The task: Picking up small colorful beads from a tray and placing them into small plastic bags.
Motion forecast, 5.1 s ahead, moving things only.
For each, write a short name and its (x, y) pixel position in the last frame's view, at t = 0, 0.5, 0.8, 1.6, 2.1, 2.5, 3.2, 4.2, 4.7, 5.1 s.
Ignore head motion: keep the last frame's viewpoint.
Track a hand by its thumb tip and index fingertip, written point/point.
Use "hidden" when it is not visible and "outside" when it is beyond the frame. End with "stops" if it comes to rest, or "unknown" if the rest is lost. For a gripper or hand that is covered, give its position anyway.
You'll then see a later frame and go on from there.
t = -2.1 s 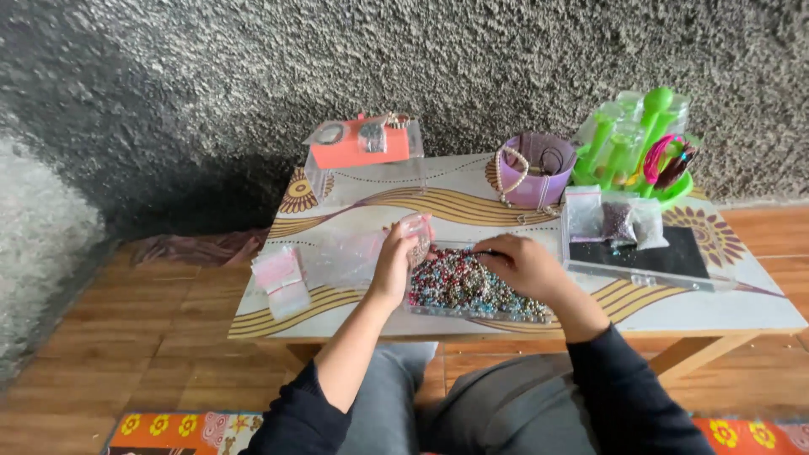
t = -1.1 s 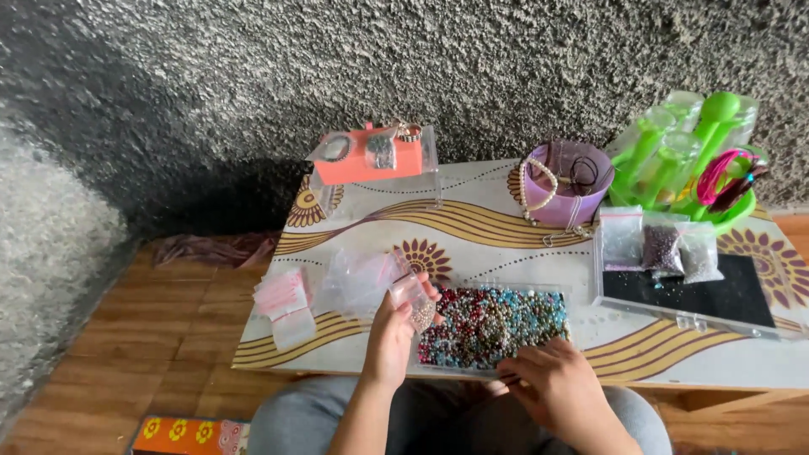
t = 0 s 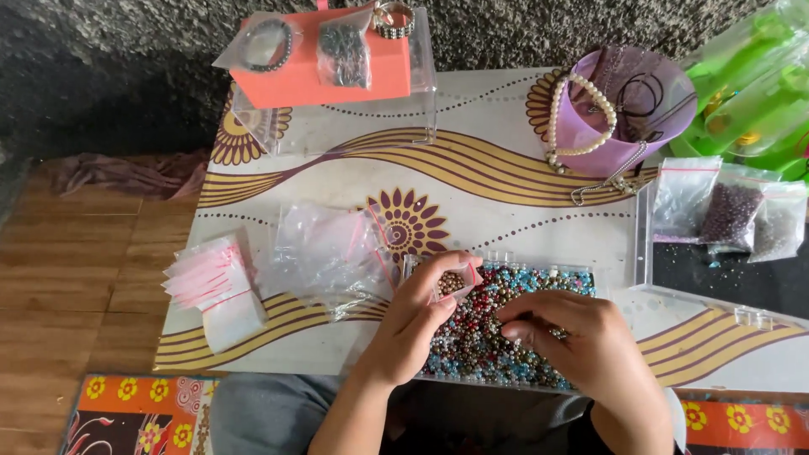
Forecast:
small zip bag of pale gold beads: (455, 282) (454, 281) (459, 279) (470, 250) (451, 204) (464, 257) (449, 281) (417, 287) (440, 306) (464, 327)
black tweezers: (525, 318) (523, 313) (553, 309) (542, 228) (552, 192) (545, 264) (526, 305) (478, 301) (548, 310) (617, 326)
left hand: (451, 304)/(472, 259) (451, 304)/(472, 260) (454, 306)/(476, 259) (464, 267)/(493, 231) (451, 197)/(475, 166) (465, 246)/(482, 221) (442, 302)/(473, 249) (422, 295)/(443, 243) (445, 318)/(474, 274) (467, 342)/(499, 318)
right hand: (513, 334)/(505, 317) (517, 328)/(502, 309) (544, 320)/(539, 309) (556, 225)/(554, 229) (530, 197)/(565, 178) (535, 269)/(556, 239) (520, 324)/(520, 302) (476, 308)/(477, 294) (548, 326)/(571, 312) (596, 337)/(647, 329)

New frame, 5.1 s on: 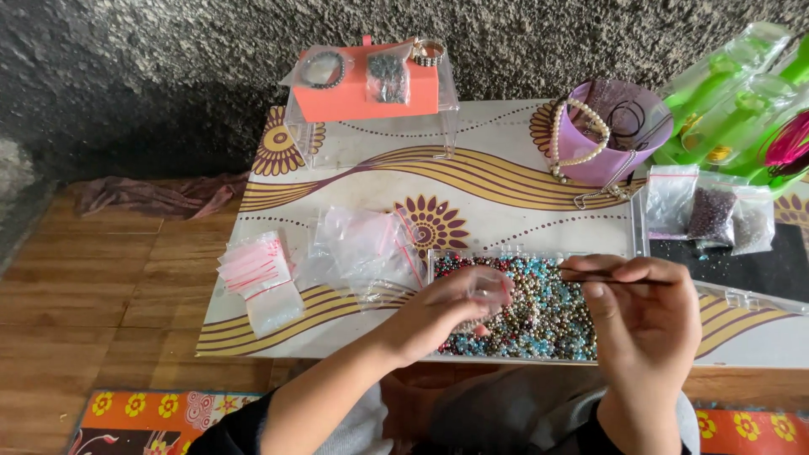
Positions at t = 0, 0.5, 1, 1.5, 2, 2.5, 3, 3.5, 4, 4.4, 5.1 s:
small zip bag of pale gold beads: (482, 296) (457, 271) (464, 272) (493, 291) (505, 302) (460, 267) (477, 277) (465, 276) (463, 274) (478, 287) (477, 281)
black tweezers: (604, 279) (528, 290) (518, 289) (594, 290) (560, 299) (523, 293) (559, 288) (545, 276) (522, 275) (580, 284) (547, 276)
left hand: (485, 306)/(510, 290) (456, 276)/(478, 247) (463, 278)/(486, 250) (495, 304)/(519, 283) (501, 320)/(526, 298) (460, 275)/(480, 244) (478, 294)/(502, 262) (468, 284)/(491, 258) (464, 282)/(482, 255) (475, 296)/(501, 279) (481, 291)/(500, 260)
right hand: (589, 291)/(627, 277) (521, 304)/(520, 284) (516, 305)/(512, 285) (571, 306)/(592, 290) (552, 317)/(573, 302) (517, 309)/(514, 294) (546, 303)/(562, 292) (530, 283)/(539, 277) (515, 283)/(514, 276) (554, 297)/(577, 287) (544, 284)/(540, 276)

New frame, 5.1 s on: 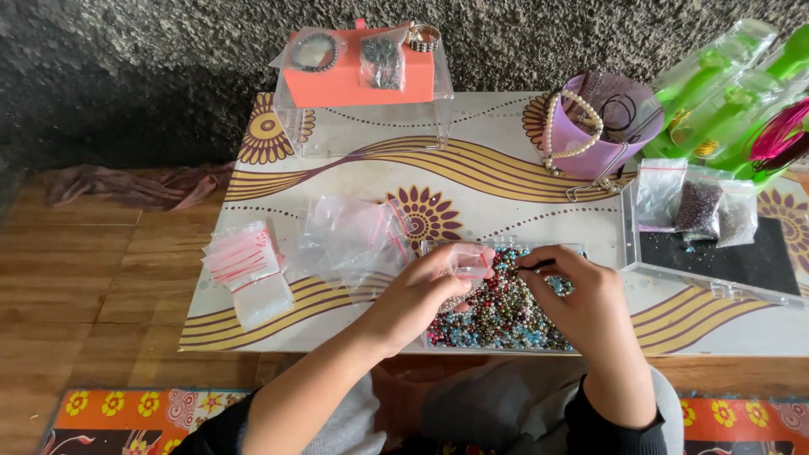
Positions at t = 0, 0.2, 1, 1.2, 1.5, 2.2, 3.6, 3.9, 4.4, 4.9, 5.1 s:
small zip bag of pale gold beads: (466, 270) (467, 270) (483, 284) (480, 277) (449, 261) (447, 262) (445, 258) (454, 253) (480, 275) (457, 258) (445, 256)
black tweezers: (535, 265) (524, 274) (584, 280) (596, 276) (518, 311) (510, 282) (495, 300) (531, 296) (546, 284) (562, 271) (569, 266)
left hand: (470, 281)/(489, 250) (471, 280)/(489, 250) (479, 301)/(504, 275) (479, 286)/(504, 263) (448, 258)/(476, 239) (451, 259)/(467, 231) (450, 259)/(465, 228) (458, 269)/(477, 244) (471, 292)/(496, 270) (450, 277)/(475, 253) (441, 270)/(467, 245)
right hand: (531, 274)/(528, 266) (524, 284)/(516, 274) (564, 293)/(585, 283) (574, 289)/(600, 280) (516, 327)/(505, 312) (508, 293)/(500, 287) (490, 305)/(479, 296) (518, 302)/(519, 298) (570, 422)/(577, 361) (467, 442)/outside (609, 280)/(601, 274)

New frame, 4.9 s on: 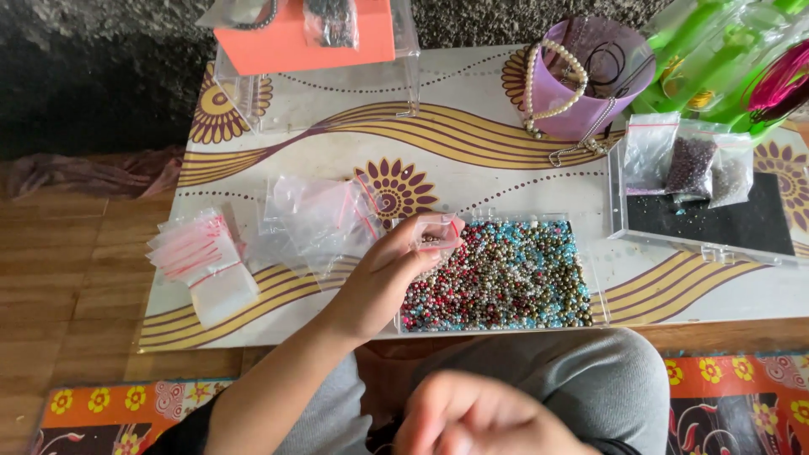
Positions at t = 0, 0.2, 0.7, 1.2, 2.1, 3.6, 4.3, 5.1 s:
small zip bag of pale gold beads: (437, 235) (425, 232) (419, 231) (433, 242) (430, 234) (420, 229) stops
black tweezers: (551, 245) (558, 239) (479, 277) (527, 268) (484, 285) (508, 243) (491, 250) (478, 251)
left hand: (430, 256)/(458, 229) (420, 249)/(448, 220) (424, 248)/(446, 221) (434, 260)/(458, 229) (426, 248)/(450, 218) (445, 254)/(435, 204) (448, 257)/(439, 206) (444, 254)/(436, 199)
right hand: (446, 435)/(429, 449) (601, 253)/(592, 247) (471, 279)/(460, 279) (517, 282)/(516, 275) (485, 297)/(473, 292) (501, 255)/(515, 222) (481, 261)/(485, 247) (465, 260)/(480, 231)

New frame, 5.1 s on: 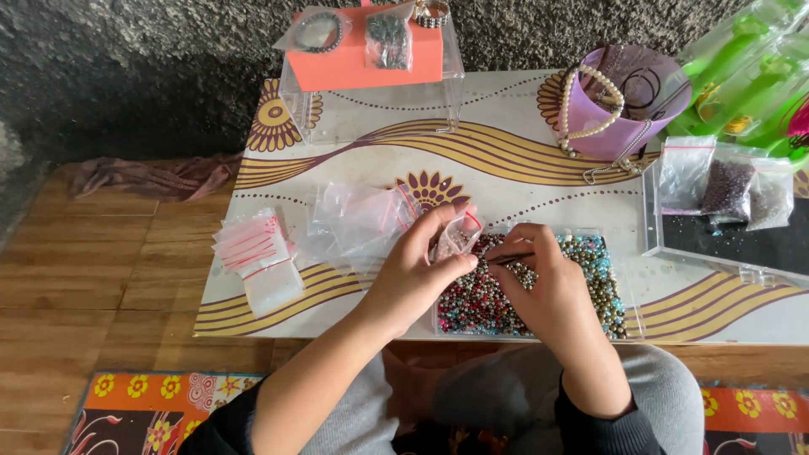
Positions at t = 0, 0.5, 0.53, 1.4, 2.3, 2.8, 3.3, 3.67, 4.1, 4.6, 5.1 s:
small zip bag of pale gold beads: (458, 238) (458, 238) (458, 238) (463, 240) (469, 245) (471, 247) (472, 249) (473, 251) (494, 291) (466, 248) (469, 252)
black tweezers: (508, 259) (517, 259) (526, 259) (546, 263) (539, 264) (554, 259) (537, 263) (557, 263) (568, 284) (545, 259) (552, 263)
left hand: (477, 259)/(470, 208) (477, 263)/(473, 211) (478, 265)/(474, 212) (484, 269)/(478, 215) (492, 275)/(488, 225) (494, 277)/(492, 229) (494, 276)/(492, 229) (486, 278)/(494, 231) (498, 320)/(516, 279) (483, 274)/(489, 235) (485, 276)/(495, 235)
right hand: (495, 267)/(511, 240) (502, 270)/(518, 241) (509, 267)/(530, 241) (538, 270)/(539, 259) (532, 269)/(530, 263) (541, 266)/(541, 253) (528, 270)/(528, 258) (546, 278)/(548, 259) (543, 301)/(569, 274) (538, 270)/(536, 245) (541, 278)/(542, 254)

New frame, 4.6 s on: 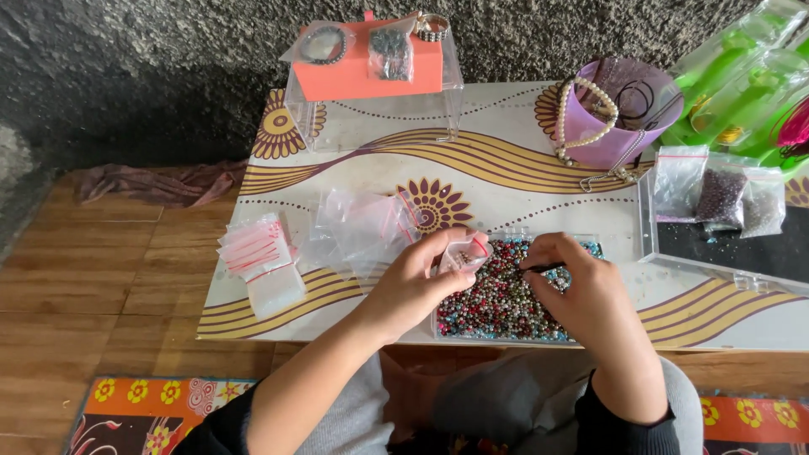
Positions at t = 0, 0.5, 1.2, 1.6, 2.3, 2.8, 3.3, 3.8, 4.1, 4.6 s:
small zip bag of pale gold beads: (463, 257) (466, 260) (477, 267) (479, 269) (492, 295) (485, 279) (483, 283) (484, 285) (470, 261) (470, 263)
black tweezers: (540, 267) (547, 271) (584, 276) (556, 275) (587, 294) (541, 297) (561, 294) (587, 277) (519, 296) (527, 292)
left hand: (479, 281)/(484, 243) (481, 283)/(491, 243) (479, 286)/(496, 254) (480, 289)/(500, 255) (498, 320)/(525, 284) (489, 300)/(508, 262) (490, 306)/(510, 267) (492, 306)/(510, 269) (477, 277)/(493, 243) (473, 283)/(490, 244)
right hand: (534, 278)/(531, 253) (537, 285)/(536, 262) (571, 291)/(588, 250) (549, 293)/(555, 243) (558, 309)/(603, 273) (536, 314)/(530, 296) (559, 315)/(554, 300) (560, 293)/(584, 274) (516, 309)/(507, 294) (520, 306)/(518, 294)

